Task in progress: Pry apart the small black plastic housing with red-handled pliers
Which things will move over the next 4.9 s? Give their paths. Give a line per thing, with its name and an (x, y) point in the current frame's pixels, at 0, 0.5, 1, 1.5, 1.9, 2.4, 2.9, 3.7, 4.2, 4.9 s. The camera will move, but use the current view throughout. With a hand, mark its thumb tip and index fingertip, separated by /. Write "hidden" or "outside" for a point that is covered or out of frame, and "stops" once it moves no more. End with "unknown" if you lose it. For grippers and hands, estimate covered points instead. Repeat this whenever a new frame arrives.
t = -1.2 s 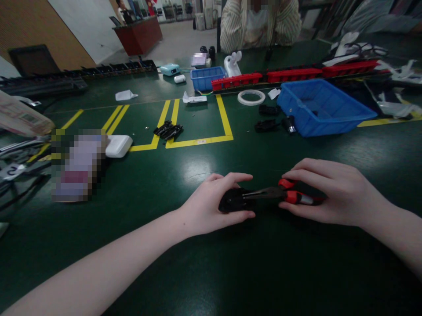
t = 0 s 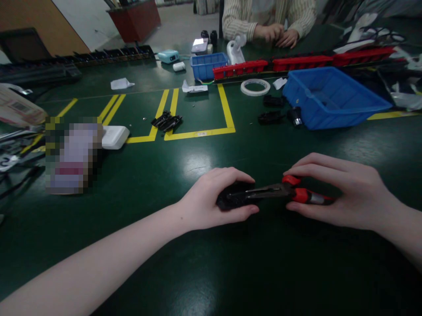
red-handled needle-nose pliers: (290, 190) (287, 197) (288, 196) (283, 195) (284, 197) (285, 198) (286, 198) (291, 196) (293, 191) (294, 185)
left hand: (258, 213)/(256, 186) (258, 216)/(261, 187) (258, 216)/(269, 180) (255, 214)/(268, 178) (256, 216)/(267, 177) (258, 219)/(268, 181) (259, 220)/(268, 184) (258, 217)/(265, 182) (261, 221)/(265, 183) (249, 205)/(253, 172)
right hand: (289, 201)/(287, 179) (287, 206)/(287, 187) (288, 205)/(288, 187) (283, 205)/(279, 184) (282, 207)/(283, 187) (283, 206)/(283, 189) (284, 208)/(285, 189) (289, 204)/(291, 187) unknown

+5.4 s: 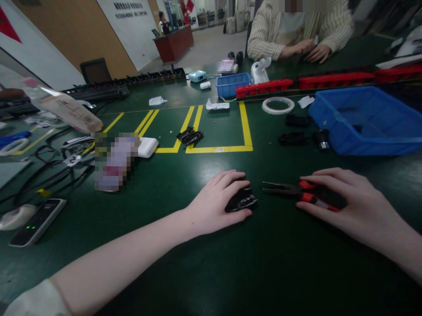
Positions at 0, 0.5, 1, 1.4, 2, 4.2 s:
red-handled needle-nose pliers: (302, 191) (304, 193) (298, 193) (305, 230) (280, 229) (327, 254)
small black plastic housing: (241, 199) (241, 205) (247, 202) hidden hidden (251, 219)
left hand: (251, 214)/(251, 184) (247, 223)/(253, 188) (243, 201)/(256, 186) (279, 225)/(292, 209) (273, 233)/(263, 202) (272, 252)/(263, 197)
right hand: (302, 203)/(303, 182) (314, 187)/(309, 177) (305, 203)/(298, 184) (308, 247)/(292, 229) (315, 215)/(282, 197) (380, 313)/(406, 248)

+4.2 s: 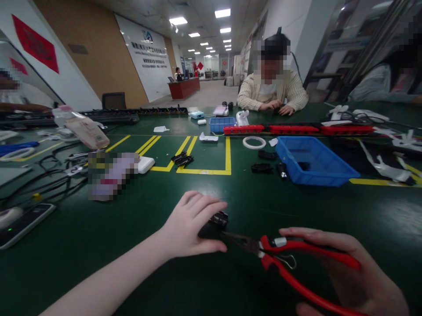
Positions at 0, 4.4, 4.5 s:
red-handled needle-nose pliers: (265, 251) hidden (316, 241)
small black plastic housing: (215, 223) (262, 240) (262, 240)
left hand: (227, 249)/(226, 207) (276, 258)/(265, 237) (276, 258)/(264, 236)

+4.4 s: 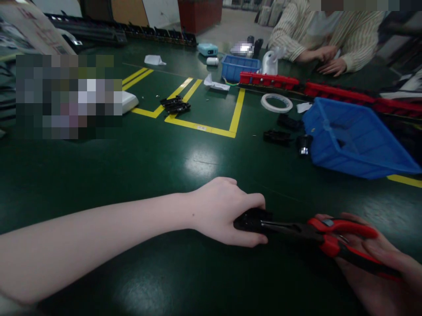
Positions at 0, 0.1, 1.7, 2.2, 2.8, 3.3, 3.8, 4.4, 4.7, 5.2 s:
red-handled needle-nose pliers: hidden (318, 235) hidden hidden (320, 238) (318, 237) (318, 235) (330, 240) (328, 242) (330, 245)
small black plastic housing: (253, 221) (253, 221) (252, 222) (252, 222) (251, 223) (251, 223) (251, 223) (253, 226) (251, 230) (251, 231)
left hand: (265, 246)/(257, 218) (265, 246)/(257, 217) (262, 247)/(258, 218) (263, 248)/(259, 219) (262, 247)/(259, 220) (261, 247)/(259, 221) (262, 248)/(258, 220) (266, 254)/(263, 221) (265, 254)/(264, 223) (263, 250)/(267, 225)

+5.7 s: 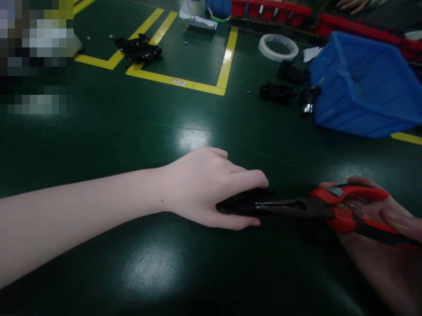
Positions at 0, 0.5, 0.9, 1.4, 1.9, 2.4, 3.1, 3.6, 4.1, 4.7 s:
red-handled needle-nose pliers: (328, 210) (325, 211) (328, 210) (328, 210) (328, 208) (327, 207) (332, 203) (314, 209) (326, 206) (327, 208)
small black plastic housing: (244, 203) (245, 203) (245, 202) (244, 204) (245, 202) (244, 203) (246, 193) (248, 198) (248, 196) (246, 202)
left hand: (257, 224)/(261, 195) (260, 225)/(261, 193) (260, 224)/(262, 193) (261, 223)/(280, 185) (265, 219)/(285, 189) (267, 225)/(278, 190) (268, 211)/(286, 173) (262, 215)/(278, 176) (264, 220)/(278, 181) (266, 219)/(292, 188)
right hand: (383, 202)/(353, 188) (369, 208)/(351, 184) (374, 204)/(351, 182) (383, 205)/(352, 185) (380, 200)/(356, 183) (386, 201)/(351, 180) (397, 200)/(359, 183) (362, 209)/(343, 185) (379, 203)/(353, 185) (383, 205)/(358, 187)

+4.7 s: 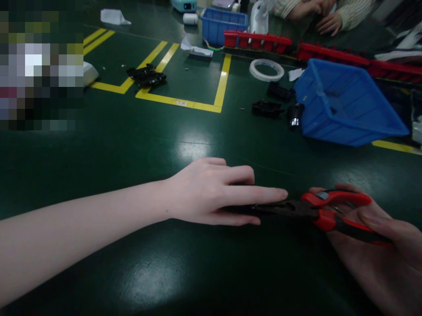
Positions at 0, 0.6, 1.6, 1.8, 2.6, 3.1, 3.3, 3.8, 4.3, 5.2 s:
red-handled needle-nose pliers: (315, 211) (320, 211) (328, 214) (327, 213) (328, 215) (324, 214) (321, 214) (318, 212) (321, 213) (318, 210)
small black plastic housing: (243, 207) (242, 209) (245, 207) (245, 208) (242, 213) (245, 199) (245, 199) (244, 195) (244, 194) (243, 207)
left hand: (259, 222)/(280, 193) (259, 224)/(275, 197) (258, 222)/(275, 189) (258, 224)/(275, 191) (260, 225)/(273, 201) (258, 229)/(260, 203) (257, 223)/(255, 203) (259, 222)/(258, 198) (259, 224)/(267, 195) (259, 222)/(253, 198)
right hand: (356, 206)/(341, 191) (358, 202)/(342, 189) (372, 205)/(343, 189) (374, 205)/(347, 189) (366, 207)/(344, 188) (363, 201)/(338, 188) (358, 204)/(339, 190) (354, 209)/(342, 190) (356, 206)/(341, 189) (359, 205)/(345, 189)

